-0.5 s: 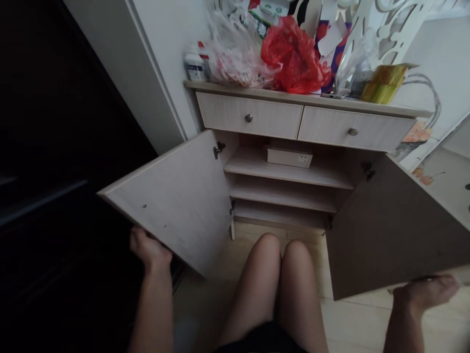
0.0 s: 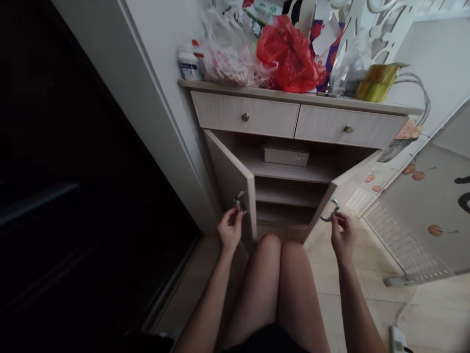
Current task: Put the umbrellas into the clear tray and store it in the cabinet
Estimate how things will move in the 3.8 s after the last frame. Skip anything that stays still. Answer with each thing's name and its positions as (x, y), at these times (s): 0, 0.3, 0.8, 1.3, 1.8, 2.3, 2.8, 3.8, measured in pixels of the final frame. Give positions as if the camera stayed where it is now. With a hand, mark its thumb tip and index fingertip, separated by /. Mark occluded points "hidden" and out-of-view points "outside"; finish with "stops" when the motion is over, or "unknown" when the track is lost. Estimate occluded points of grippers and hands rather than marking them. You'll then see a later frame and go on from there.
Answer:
light wood cabinet door: (232, 190) (248, 186) (248, 179) (248, 178) (249, 179) (249, 179) (249, 179) (249, 186)
light wood cabinet door: (338, 198) (327, 192) (327, 184) (326, 182) (328, 185) (328, 185) (328, 185) (327, 191)
left hand: (240, 212)/(237, 211) (274, 190)/(273, 189) (281, 177)/(281, 177) (282, 172)/(282, 172) (284, 174)/(283, 171) (266, 196)/(268, 180) (272, 188)/(272, 178) (278, 179)/(280, 178)
right hand: (333, 216)/(334, 216) (303, 186)/(303, 189) (295, 171)/(294, 174) (294, 166)/(293, 169) (294, 166)/(294, 169) (299, 203)/(296, 184) (304, 191)/(306, 175) (300, 177)/(299, 177)

